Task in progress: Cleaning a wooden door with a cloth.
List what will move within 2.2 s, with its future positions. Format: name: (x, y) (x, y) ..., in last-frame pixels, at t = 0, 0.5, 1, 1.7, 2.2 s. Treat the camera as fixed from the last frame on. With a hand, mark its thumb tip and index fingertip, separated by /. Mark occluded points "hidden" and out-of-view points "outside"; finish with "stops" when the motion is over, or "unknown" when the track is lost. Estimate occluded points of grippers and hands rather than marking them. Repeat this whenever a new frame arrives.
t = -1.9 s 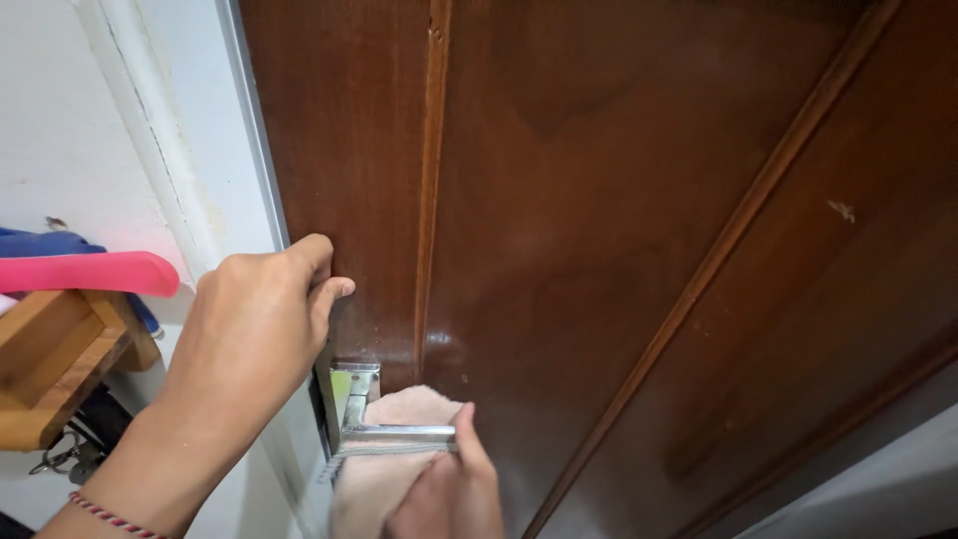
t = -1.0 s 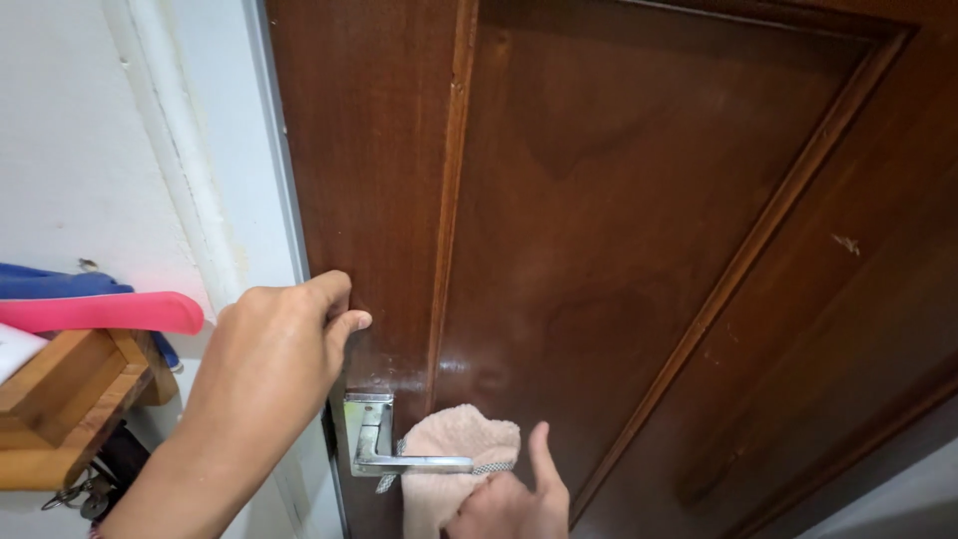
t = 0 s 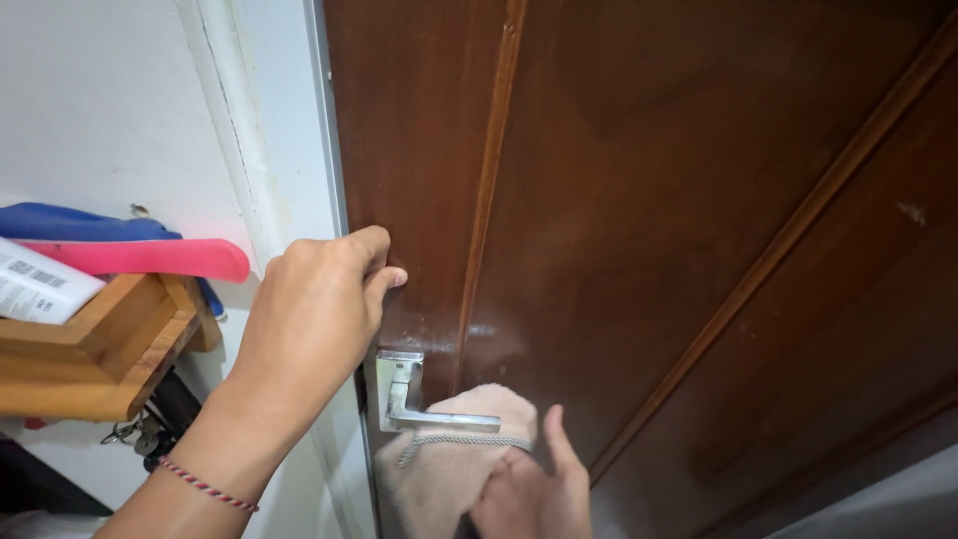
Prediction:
pale pink cloth with checkered trim: (457, 454) (424, 478) (385, 421) (368, 417) (369, 423)
right hand: (552, 402)/(458, 418) (502, 424)/(454, 433) (385, 447)/(384, 411) (381, 442)/(388, 418) (383, 451)/(389, 427)

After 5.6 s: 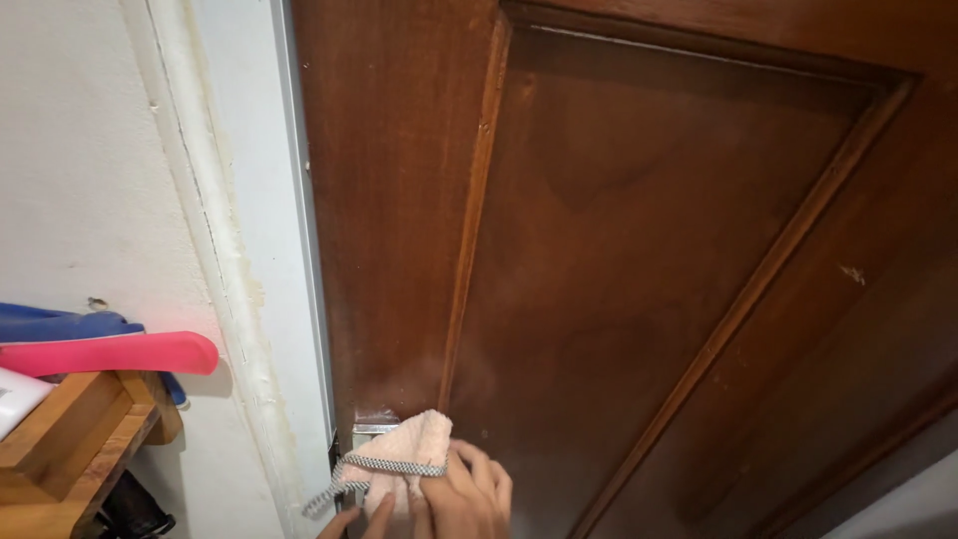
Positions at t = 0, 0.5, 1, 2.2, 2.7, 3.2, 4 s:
pale pink cloth with checkered trim: (395, 467) (388, 472) (356, 477) (346, 462) (342, 447) (343, 441) (366, 454)
right hand: (419, 500)/(409, 462) (412, 502)/(406, 478) (377, 503)/(374, 486) (358, 504)/(369, 492) unknown

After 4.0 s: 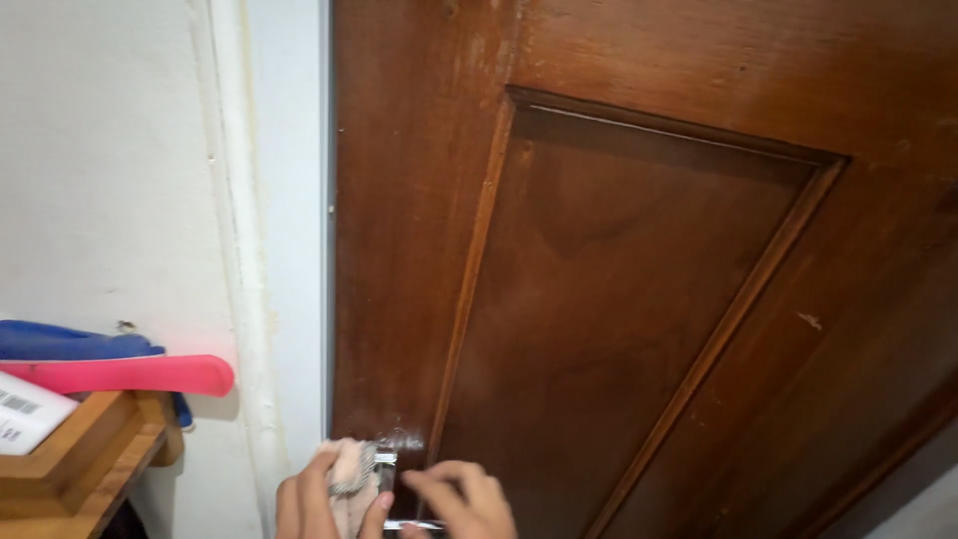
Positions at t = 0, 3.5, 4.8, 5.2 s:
pale pink cloth with checkered trim: (352, 482) (449, 516) (502, 512) (512, 459)
left hand: (376, 492)/(347, 454) (385, 520)/(370, 484) (380, 537)/(396, 505) (379, 533)/(396, 500)
right hand: (405, 530)/(412, 477) outside/(442, 515) (545, 520)/(523, 485) (537, 467)/(528, 439)

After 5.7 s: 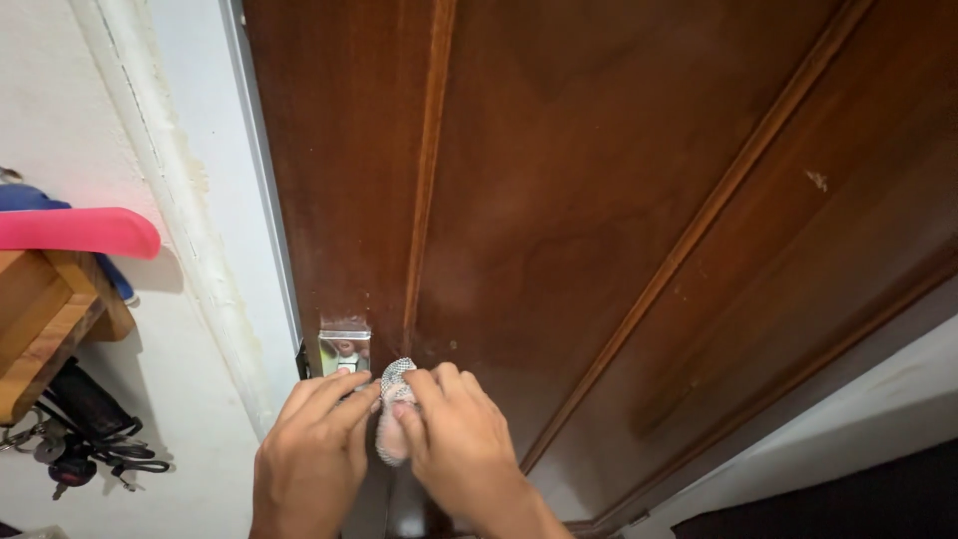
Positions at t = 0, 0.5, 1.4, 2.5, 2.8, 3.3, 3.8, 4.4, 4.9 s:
pale pink cloth with checkered trim: (397, 412) (440, 436) (411, 445) (402, 436) (428, 440) (401, 433) (367, 442) stops
left hand: (360, 410)/(375, 384) (358, 416)/(360, 383) (354, 419)/(354, 389) (339, 411)/(337, 392) (337, 410)/(338, 397) (331, 411)/(331, 390) (333, 412)/(333, 393) (333, 411)/(334, 394) (330, 410)/(329, 388)
right hand: (399, 411)/(406, 378) (451, 420)/(443, 396) (432, 425)/(435, 402) (424, 424)/(427, 403) (452, 419)/(446, 402) (420, 420)/(424, 397) (389, 426)/(395, 402) (384, 426)/(391, 401) (381, 419)/(383, 397)

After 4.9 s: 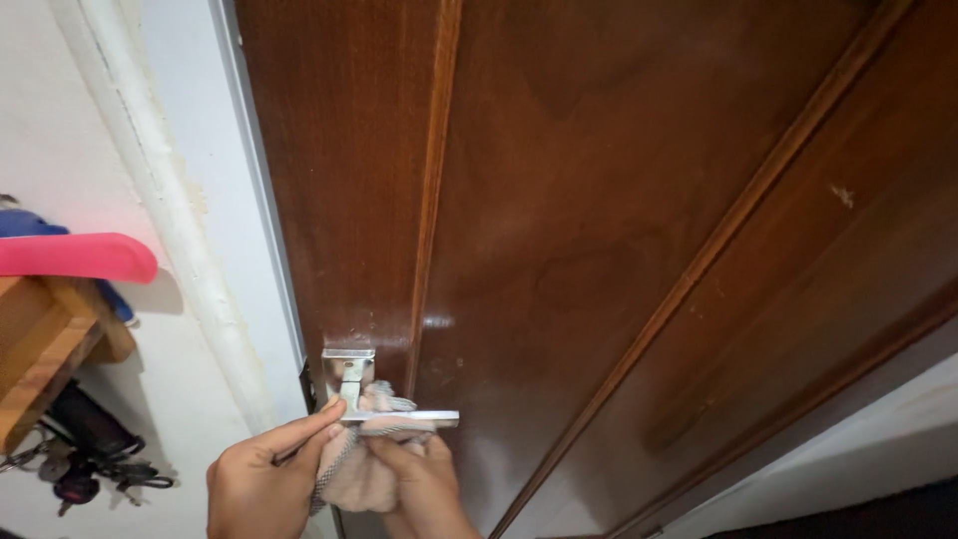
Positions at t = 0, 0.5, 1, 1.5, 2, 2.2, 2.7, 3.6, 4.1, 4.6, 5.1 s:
pale pink cloth with checkered trim: (364, 454) (420, 453) (401, 380) (335, 416) (343, 422) (339, 420) (353, 408) (435, 452) (470, 443) (509, 432) (376, 435)
left hand: (332, 425)/(331, 402) (357, 433)/(341, 414) (336, 424)/(324, 409) (319, 440)/(311, 403) (323, 445)/(317, 414) (323, 444)/(318, 417) (331, 435)/(324, 409) (343, 416)/(338, 407) (345, 410)/(341, 403) (341, 420)/(339, 419) (340, 426)/(337, 398)
right hand: (384, 434)/(387, 410) (447, 433)/(445, 414) (438, 421)/(422, 351) (353, 460)/(321, 402) (358, 470)/(331, 408) (357, 466)/(337, 394) (366, 448)/(342, 403) (453, 477)/(445, 437) unknown

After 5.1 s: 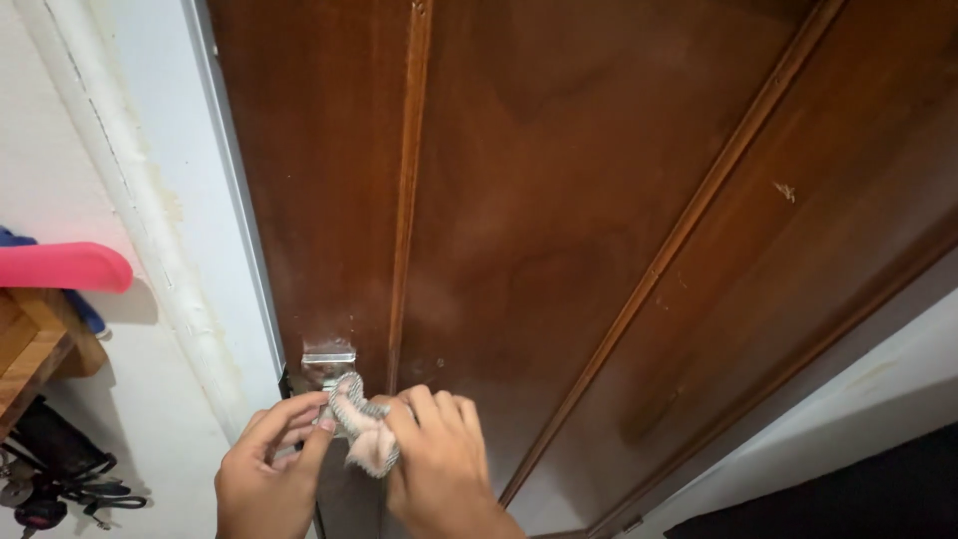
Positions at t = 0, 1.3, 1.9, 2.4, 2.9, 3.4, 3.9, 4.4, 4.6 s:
pale pink cloth with checkered trim: (364, 427) (400, 462) (398, 461) (423, 452) (355, 448) (399, 398) (386, 435) (428, 432) (400, 432)
left hand: (328, 421)/(324, 395) (324, 433)/(321, 405) (325, 429)/(324, 402) (320, 429)/(317, 402) (318, 443)/(319, 409) (329, 424)/(324, 410) (334, 426)/(334, 408) (331, 429)/(338, 400) (337, 423)/(343, 395)
right hand: (399, 455)/(377, 407) (420, 455)/(394, 426) (417, 449)/(398, 425) (453, 435)/(434, 415) (365, 450)/(356, 424) (436, 423)/(407, 377) (385, 437)/(400, 419) (414, 437)/(431, 419) (399, 435)/(419, 418)

